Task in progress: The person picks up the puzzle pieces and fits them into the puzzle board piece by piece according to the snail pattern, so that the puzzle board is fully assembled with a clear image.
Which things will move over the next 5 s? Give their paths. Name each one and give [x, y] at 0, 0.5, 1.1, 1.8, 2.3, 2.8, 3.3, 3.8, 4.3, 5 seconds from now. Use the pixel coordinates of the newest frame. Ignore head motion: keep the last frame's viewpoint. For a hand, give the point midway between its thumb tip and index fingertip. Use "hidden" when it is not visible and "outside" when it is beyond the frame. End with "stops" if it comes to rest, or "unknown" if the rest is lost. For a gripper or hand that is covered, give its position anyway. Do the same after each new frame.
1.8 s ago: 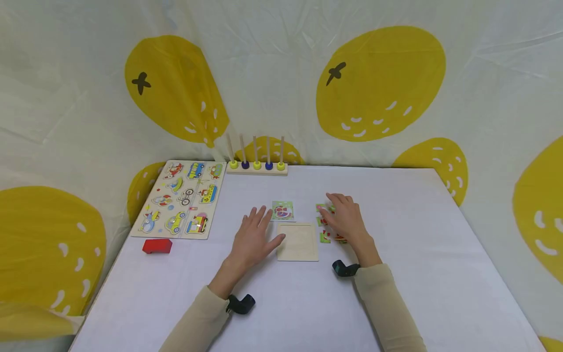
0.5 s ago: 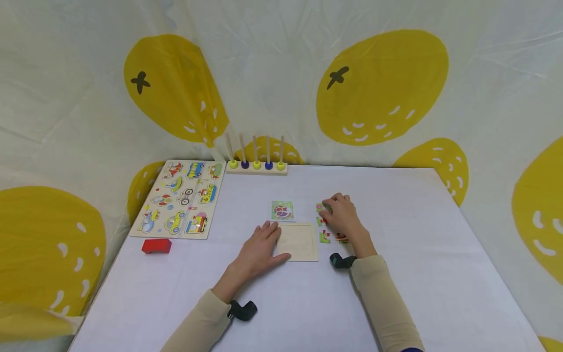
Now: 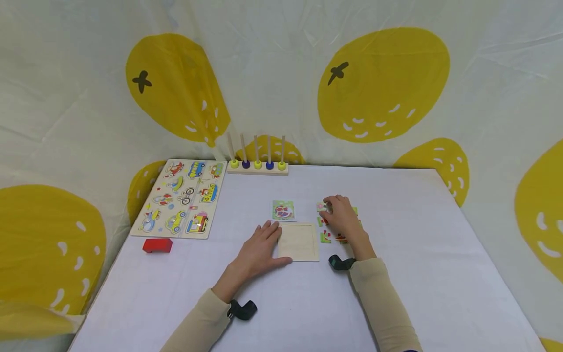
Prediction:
green top-left corner puzzle piece: [321, 207] [320, 206] [315, 210] [297, 221] [288, 228] stops
right hand: [328, 207] [329, 204] [323, 206] [305, 217] [297, 225] [294, 229] [294, 230] [298, 227] [311, 217] [333, 208]

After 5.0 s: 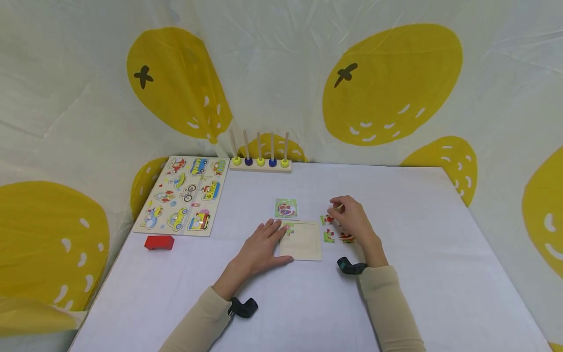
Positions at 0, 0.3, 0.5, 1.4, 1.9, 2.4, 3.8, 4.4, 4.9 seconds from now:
green top-edge puzzle piece with red spot: [341, 208] [341, 208] [340, 207] [341, 207] [340, 204] [330, 204] [298, 227] stops
right hand: [337, 207] [344, 206] [348, 206] [352, 207] [353, 204] [343, 204] [310, 224] [307, 228] [306, 229]

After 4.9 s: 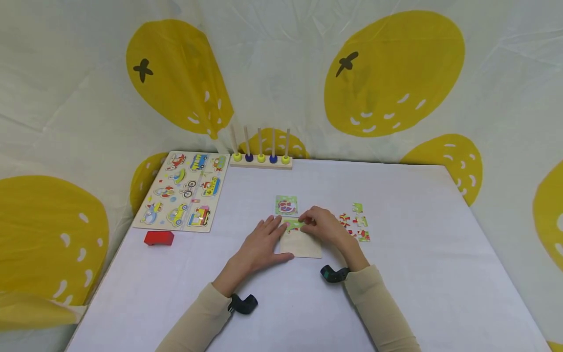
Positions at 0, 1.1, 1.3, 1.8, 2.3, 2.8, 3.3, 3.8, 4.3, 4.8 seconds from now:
right hand: [306, 226] [306, 227] [306, 227] [312, 216] [336, 204] [354, 199] [364, 204] [366, 207] [366, 209] [373, 203]

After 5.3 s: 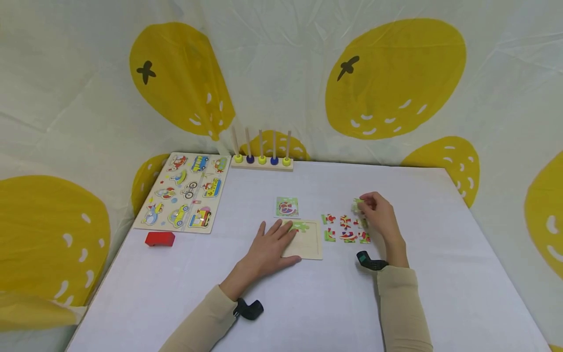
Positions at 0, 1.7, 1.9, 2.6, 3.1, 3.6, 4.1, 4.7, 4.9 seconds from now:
green top-right corner puzzle piece: [359, 204] [313, 226] stops
right hand: [367, 201] [321, 223] [320, 224] [317, 227] [317, 227] [318, 224] [328, 214] [335, 216] [335, 217]

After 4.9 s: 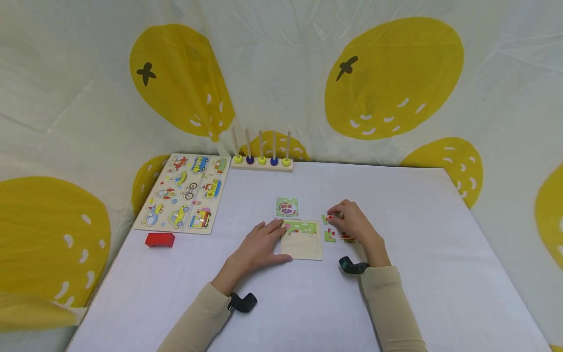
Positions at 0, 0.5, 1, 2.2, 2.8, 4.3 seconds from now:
green and red left-edge puzzle piece: [328, 219] [329, 218] [327, 215] [304, 225] [293, 233] [289, 236]
right hand: [335, 218] [336, 217] [336, 215] [314, 222] [301, 231] [298, 238]

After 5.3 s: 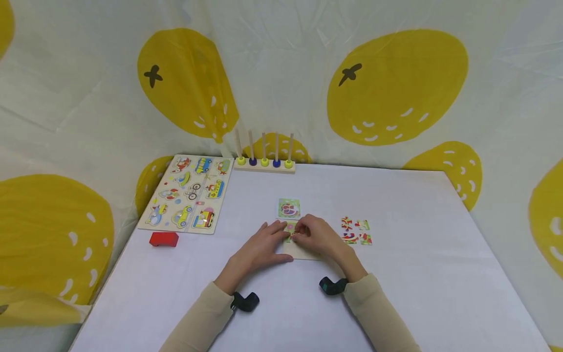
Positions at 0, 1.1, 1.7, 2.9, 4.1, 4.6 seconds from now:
red patterned center puzzle piece: [347, 224] hidden [348, 222] [348, 220] [326, 226] [311, 230]
right hand: [300, 236] [337, 218] [350, 219] [354, 217] [331, 222] [320, 226]

